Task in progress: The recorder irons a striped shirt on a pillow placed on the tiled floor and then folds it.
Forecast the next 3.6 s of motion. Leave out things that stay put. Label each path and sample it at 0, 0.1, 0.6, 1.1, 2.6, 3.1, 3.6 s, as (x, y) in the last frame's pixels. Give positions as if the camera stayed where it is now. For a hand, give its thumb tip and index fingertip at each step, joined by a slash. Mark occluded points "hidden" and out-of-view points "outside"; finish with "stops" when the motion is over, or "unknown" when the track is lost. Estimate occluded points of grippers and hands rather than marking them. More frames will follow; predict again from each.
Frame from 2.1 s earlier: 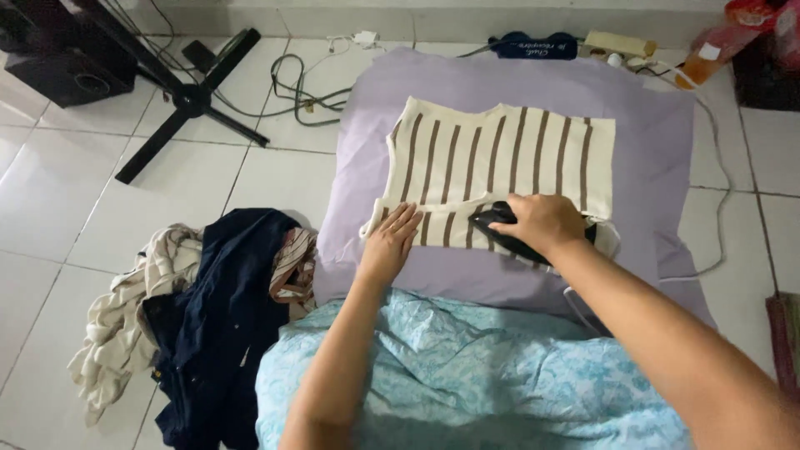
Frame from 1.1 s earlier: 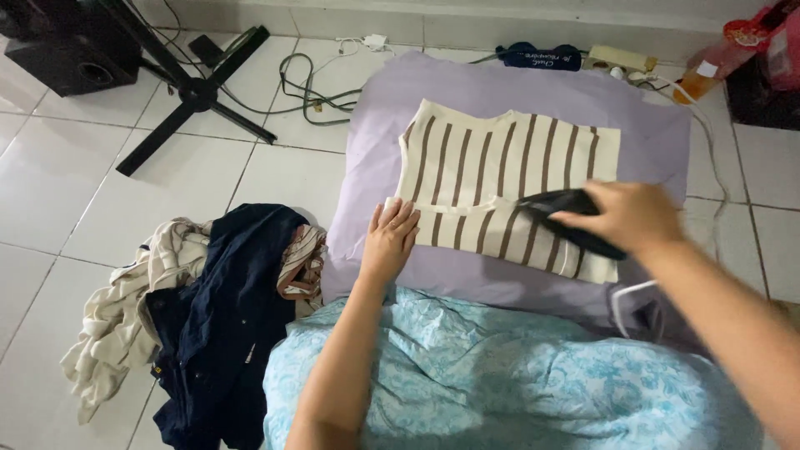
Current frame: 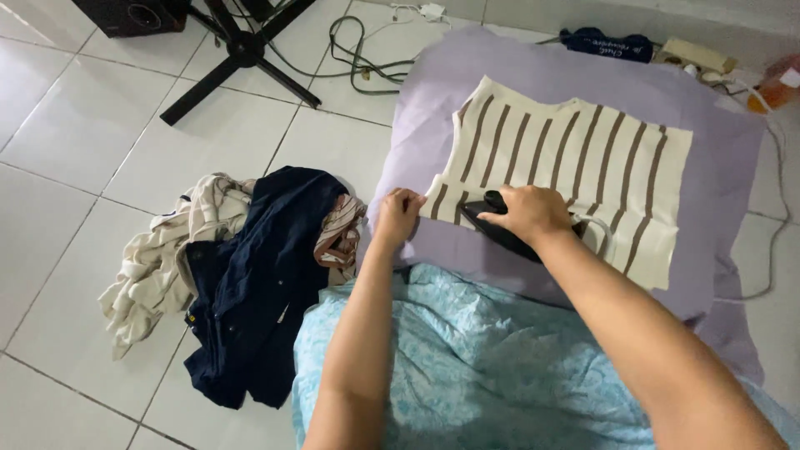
cream shirt with brown stripes: (565, 177) (566, 172) (562, 173) (562, 173) (560, 214) stops
black clothes iron: (515, 226) (521, 226) (641, 225) (650, 261) outside stops
left hand: (422, 198)/(417, 199) (422, 198)/(417, 199) (440, 198)/(426, 195) (437, 197)/(423, 194) (552, 198)/(572, 193) (549, 206)/(565, 196) (552, 244)/(562, 212)
right hand: (481, 220)/(512, 204) (486, 224)/(515, 208) (614, 211)/(656, 199) (629, 252)/(663, 232) outside outside outside

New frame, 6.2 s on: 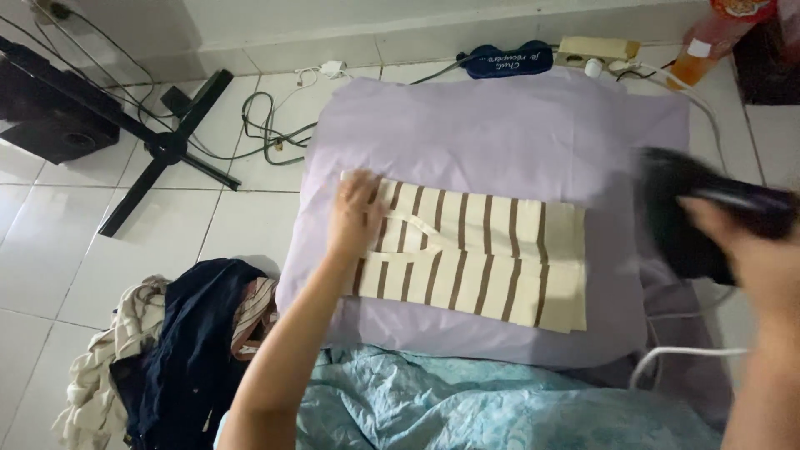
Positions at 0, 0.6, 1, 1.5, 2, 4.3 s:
cream shirt with brown stripes: (462, 252) (444, 251) stops
black clothes iron: hidden (526, 230) (564, 245) (596, 199) (603, 231) outside
left hand: (382, 202)/(375, 178) (444, 238)/(412, 191) (445, 237)/(412, 191) (448, 238)/(415, 192) (441, 241)/(412, 194) (447, 204)/(428, 173)

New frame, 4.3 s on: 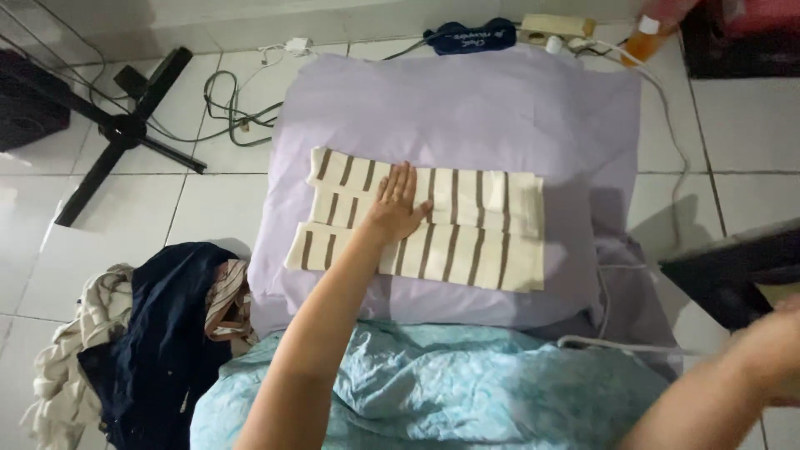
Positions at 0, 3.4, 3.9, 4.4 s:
black clothes iron: (740, 275) hidden hidden (629, 210)
left hand: (430, 192)/(411, 163) (518, 264)/(504, 212) (496, 313)/(495, 266) (413, 267)/(400, 229)

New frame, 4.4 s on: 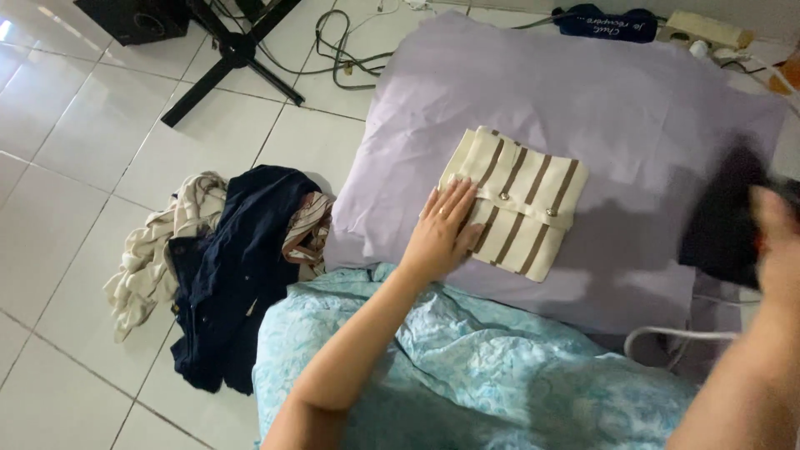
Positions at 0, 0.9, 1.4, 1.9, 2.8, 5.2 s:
cream shirt with brown stripes: (512, 202) (512, 202) (512, 202) (474, 192) (469, 182) (454, 207)
black clothes iron: (735, 225) (611, 194) (699, 241) (793, 289) outside hidden
left hand: (485, 231)/(480, 192) (477, 219)/(468, 187) (505, 208)/(500, 174) (550, 220)/(536, 188) (522, 201)/(521, 173) (396, 241)/(402, 243)
right hand: (731, 199)/(746, 200) (577, 180)/(621, 162) unknown

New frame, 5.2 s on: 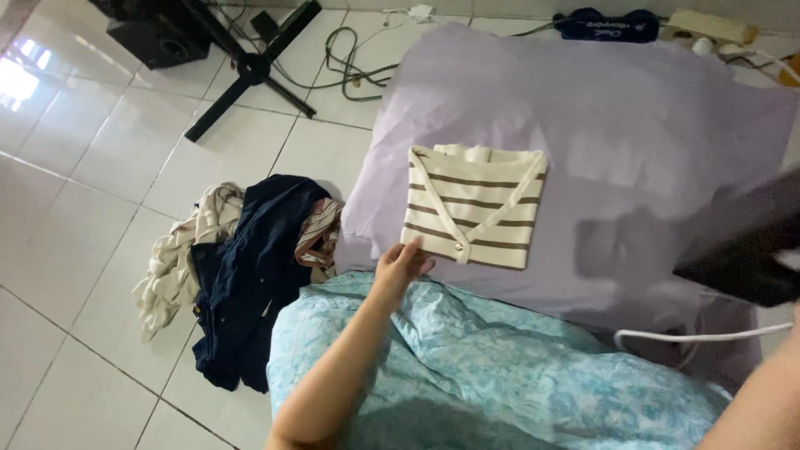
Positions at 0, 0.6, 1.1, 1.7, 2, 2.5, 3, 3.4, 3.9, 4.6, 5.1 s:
black clothes iron: hidden (478, 211) (488, 204) (474, 196) (492, 176) (451, 186) (541, 215) (547, 229) (550, 255) (636, 245) (650, 247)
left hand: (416, 243)/(423, 245) (445, 246)/(435, 244) (452, 247)/(441, 242) (460, 251)/(420, 232) (458, 249)/(422, 235) (437, 239)/(434, 238) (446, 237)/(431, 236) (460, 248)/(426, 235) stops

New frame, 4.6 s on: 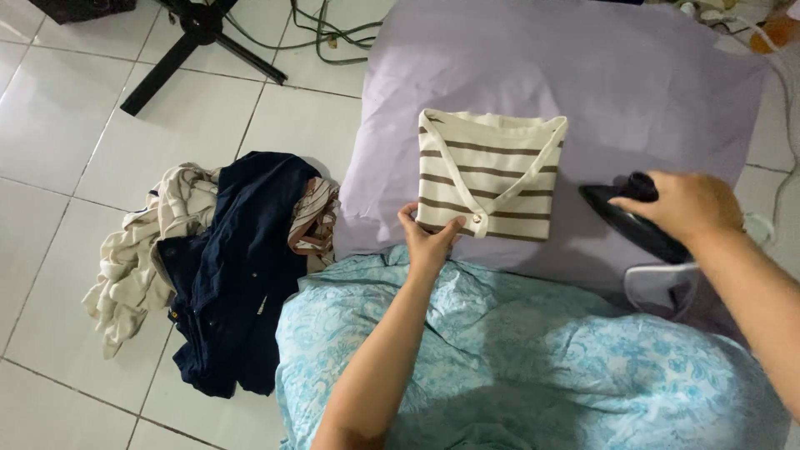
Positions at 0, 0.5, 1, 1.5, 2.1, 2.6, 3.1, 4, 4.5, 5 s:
cream shirt with brown stripes: (489, 175) (489, 175) (489, 175) (489, 175) (489, 175) (489, 175) (489, 175) (489, 175) (626, 269) outside
black clothes iron: (640, 217) (654, 218) (748, 229) (620, 169) (748, 209) outside (786, 201) outside stops
left hand: (460, 217)/(422, 206) (460, 218)/(423, 207) (461, 216)/(424, 205) (459, 216)/(421, 206) (457, 218)/(421, 206) (447, 220)/(409, 208) (454, 225)/(417, 212) (437, 184)/(421, 164) (542, 280)/(540, 247) (594, 397)/(599, 361)
right hand: (615, 205)/(653, 185) (629, 205)/(665, 189) (724, 207)/(761, 201) (599, 145)/(643, 126) (730, 173)/(794, 171) outside outside (560, 187)/(584, 168) (689, 329)/(709, 271) outside

